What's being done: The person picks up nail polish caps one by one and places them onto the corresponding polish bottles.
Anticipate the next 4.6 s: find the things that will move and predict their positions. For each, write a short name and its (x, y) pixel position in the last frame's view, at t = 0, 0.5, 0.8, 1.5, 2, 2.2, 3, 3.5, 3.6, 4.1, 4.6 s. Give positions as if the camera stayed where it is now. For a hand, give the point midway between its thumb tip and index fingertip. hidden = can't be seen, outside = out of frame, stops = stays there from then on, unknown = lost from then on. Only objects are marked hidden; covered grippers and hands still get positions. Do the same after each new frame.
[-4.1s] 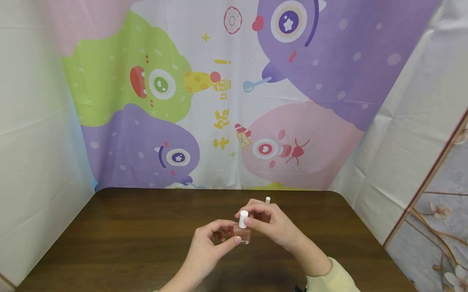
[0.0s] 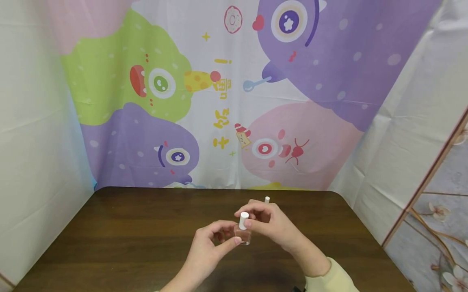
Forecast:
pink nail polish bottle: (243, 235) (243, 237) (243, 236) (244, 236) (244, 234) (244, 233) (243, 230) (242, 228) (243, 228) (247, 217) (249, 217)
white nail polish cap: (244, 220) (244, 222) (244, 221) (245, 221) (245, 219) (244, 219) (243, 217) (244, 215) (244, 214) (249, 205) (250, 207)
left hand: (238, 228) (238, 229) (239, 229) (239, 229) (239, 227) (239, 227) (239, 225) (240, 224) (240, 223) (229, 215) (214, 220)
right hand: (238, 216) (237, 217) (239, 217) (239, 217) (239, 217) (239, 217) (239, 213) (239, 211) (239, 211) (244, 202) (245, 204)

